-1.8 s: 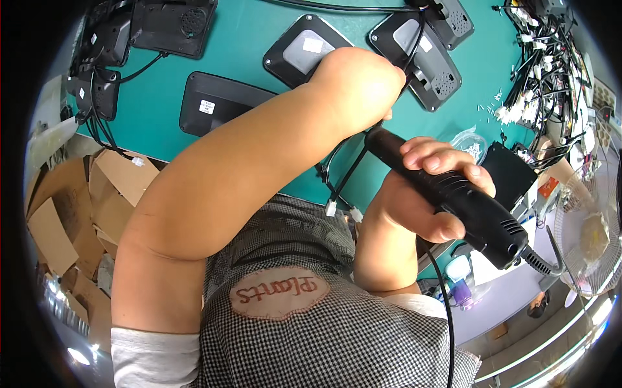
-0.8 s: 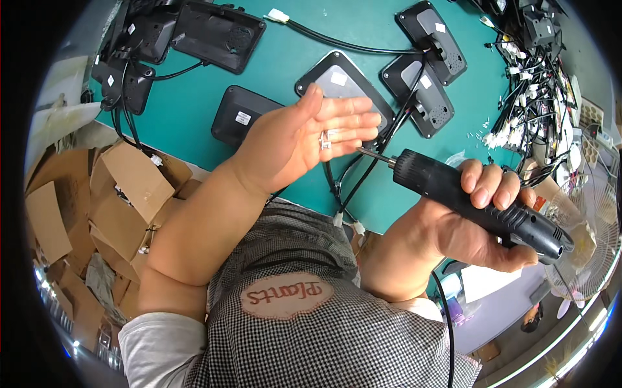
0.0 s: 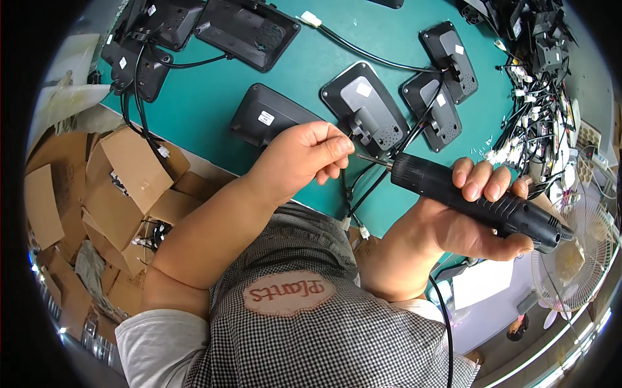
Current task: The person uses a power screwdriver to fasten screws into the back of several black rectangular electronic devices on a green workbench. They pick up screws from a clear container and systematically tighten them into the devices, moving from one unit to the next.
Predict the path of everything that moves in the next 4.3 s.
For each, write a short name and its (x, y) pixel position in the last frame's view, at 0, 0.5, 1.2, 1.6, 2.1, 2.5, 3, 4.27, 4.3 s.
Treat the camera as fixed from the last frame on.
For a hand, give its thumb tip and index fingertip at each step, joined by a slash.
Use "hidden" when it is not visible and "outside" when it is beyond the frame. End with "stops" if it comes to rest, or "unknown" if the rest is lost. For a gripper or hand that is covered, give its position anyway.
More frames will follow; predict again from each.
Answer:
black power screwdriver: (474, 201) (464, 192) (410, 179) (407, 180) (382, 183) (423, 176) (402, 175) (369, 127) (358, 115)
black rectangular device with cable: (280, 121) (280, 121) (280, 126) (279, 127) (279, 127) (277, 126) (254, 120) (266, 127) (267, 127)
left hand: (348, 143)/(351, 153) (336, 152)/(340, 162) (277, 151)/(274, 117) (277, 152)/(276, 117) (277, 151)/(278, 117) (279, 147)/(277, 114) (219, 123)/(281, 118) (246, 129)/(245, 108) (245, 130)/(239, 109)
right hand: (525, 258)/(531, 183) (528, 253)/(528, 164) (421, 235)/(448, 152) (424, 241)/(447, 159) (379, 244)/(410, 158) (458, 229)/(463, 151) (496, 258)/(473, 126) (477, 201)/(430, 54) (466, 192)/(418, 44)

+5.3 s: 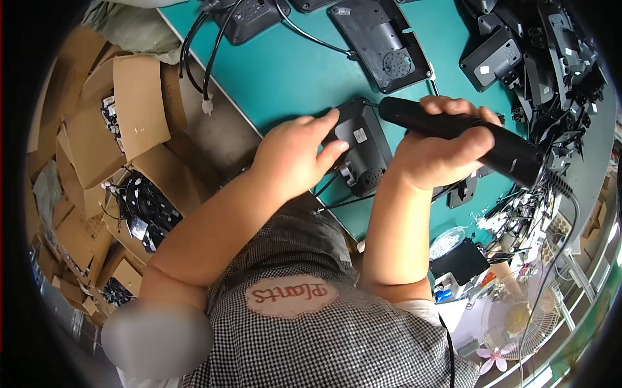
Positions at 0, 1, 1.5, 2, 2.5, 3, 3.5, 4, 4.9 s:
black power screwdriver: (462, 136) (466, 227) (456, 219) (398, 191) (365, 215) (461, 253) (465, 255) (469, 259) (430, 263)
black rectangular device with cable: (362, 145) (354, 149) (354, 149) (353, 147) (354, 131) (359, 149) stops
left hand: (341, 147)/(334, 114) (332, 170)/(338, 179) (325, 162)/(335, 163) (325, 174)/(328, 145) (331, 176)/(336, 153) (296, 137)/(346, 137) (354, 194)/(367, 188) (368, 192)/(373, 207) (362, 184)/(360, 152)
right hand: (488, 140)/(487, 107) (522, 279)/(516, 203) (515, 282)/(513, 197) (403, 242)/(439, 148) (326, 234)/(371, 158) (502, 324)/(514, 247) (503, 305)/(511, 242) (501, 307)/(518, 251) (422, 299)/(449, 247)

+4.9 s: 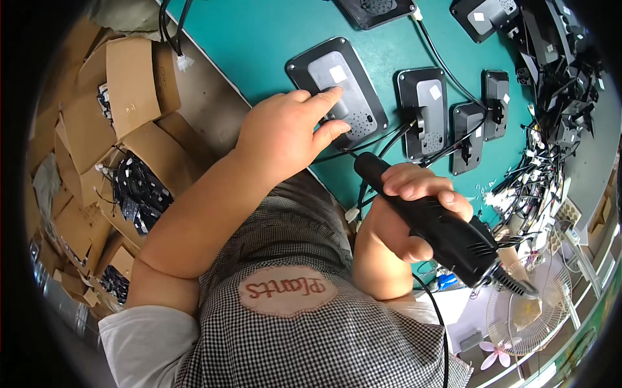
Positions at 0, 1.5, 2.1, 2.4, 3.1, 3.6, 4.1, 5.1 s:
black power screwdriver: (428, 218) (514, 314) (547, 310) (561, 295) (579, 221) (571, 220) (576, 214) (514, 119)
black rectangular device with cable: (337, 93) (379, 82) stops
black rectangular device with cable: outside outside outside outside outside outside outside (310, 45)
left hand: (341, 129)/(338, 92) (453, 103)/(469, 156) (494, 184)/(482, 194) (474, 154)/(466, 163) (508, 118)/(501, 125) (519, 152)/(493, 157) outside (305, 85)/(298, 46)
right hand: (418, 271)/(454, 195) (510, 352)/(538, 311) (538, 355)/(571, 300) (552, 344)/(583, 288) (582, 266)/(598, 218) (580, 261)/(595, 217) (590, 266)/(603, 202) (541, 167)/(536, 100)

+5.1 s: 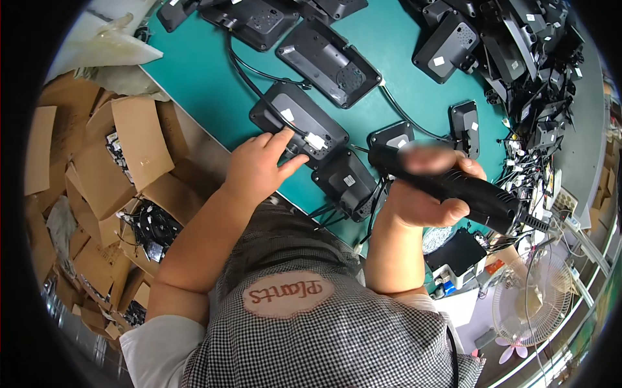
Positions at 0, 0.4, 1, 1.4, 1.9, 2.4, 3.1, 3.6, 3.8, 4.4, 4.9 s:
black power screwdriver: (442, 187) (424, 170) (395, 195) (439, 208) (422, 223) (431, 227) (401, 227) (371, 219) (352, 233) (426, 222) (420, 213)
handful of small silver screws: hidden hidden hidden hidden (293, 196) hidden hidden hidden hidden (277, 183) hidden
left hand: (300, 159)/(289, 129) (298, 160)/(290, 129) (298, 161)/(291, 128) (251, 142)/(285, 144) (262, 151)/(323, 147) (306, 180)/(316, 179) (291, 162)/(290, 136) (287, 162)/(291, 135) (288, 162)/(292, 134) (242, 137)/(304, 139) (278, 158)/(319, 152)
right hand: (460, 222)/(469, 162) (435, 200)/(442, 148) (357, 219)/(396, 165) (490, 273)/(488, 183) (479, 281)/(469, 191) (484, 281)/(479, 206) (419, 278)/(436, 205) (360, 258)/(382, 191) (321, 260)/(350, 206) (484, 284)/(481, 200) (478, 271)/(467, 183)

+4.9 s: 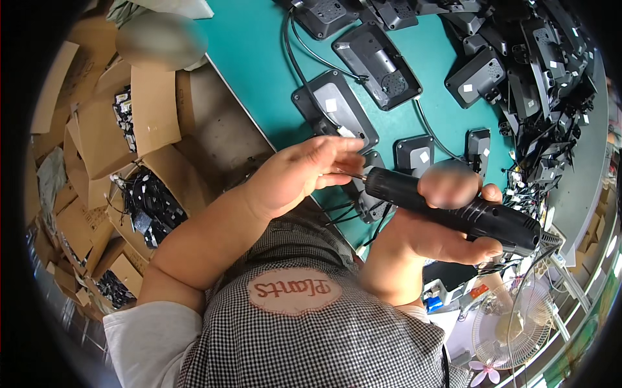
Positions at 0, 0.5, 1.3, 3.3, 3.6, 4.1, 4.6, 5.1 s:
black power screwdriver: (453, 210) (464, 189) (421, 80) (439, 146) (418, 140) (443, 138) (430, 135) (413, 135)
left hand: (327, 139)/(358, 144) (349, 162)/(348, 172) (327, 135)/(319, 97) (251, 76)/(320, 82) (261, 74)/(330, 82) (312, 121)/(323, 121) (308, 118)/(315, 134) (287, 102)/(304, 100)
right hand: (496, 265)/(495, 188) (519, 235)/(509, 165) (438, 88)/(442, 52) (515, 211)/(491, 108) (488, 201)/(460, 101) (515, 185)/(487, 107) (504, 178)/(468, 109) (484, 204)/(467, 101)

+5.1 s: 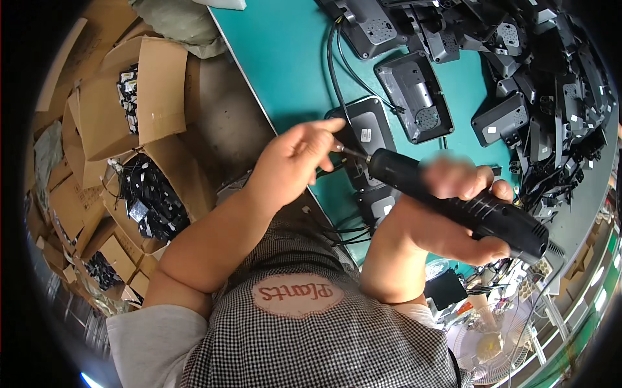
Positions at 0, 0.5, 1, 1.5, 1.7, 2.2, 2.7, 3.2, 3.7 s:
black power screwdriver: (457, 204) (417, 177) (399, 188) (468, 209) (502, 269) (461, 345) (441, 346) stops
black rectangular device with cable: (379, 210) (379, 210) (379, 210) (379, 210) (379, 210) (379, 210) (379, 210) (390, 229) (469, 244)
black rectangular device with cable: (363, 142) (360, 135) (361, 127) (368, 145) (372, 148) (354, 192) (387, 190) (410, 219) (494, 258)
black rectangular device with cable: hidden hidden hidden hidden (429, 201) (429, 201) (429, 201) (417, 223) (465, 236)
left hand: (326, 130)/(339, 125) (338, 178)/(343, 150) (344, 180)/(346, 157) (342, 172)/(343, 145) (336, 184)/(334, 157) (332, 181)/(335, 185) (358, 241)/(346, 207) (378, 217)/(373, 218) (450, 247)/(449, 243)
right hand: (500, 275)/(512, 186) (410, 227)/(440, 142) (344, 207)/(400, 139) (465, 226)/(486, 175) (515, 301)/(528, 255) (469, 361)/(480, 337) (447, 358)/(455, 340) stops

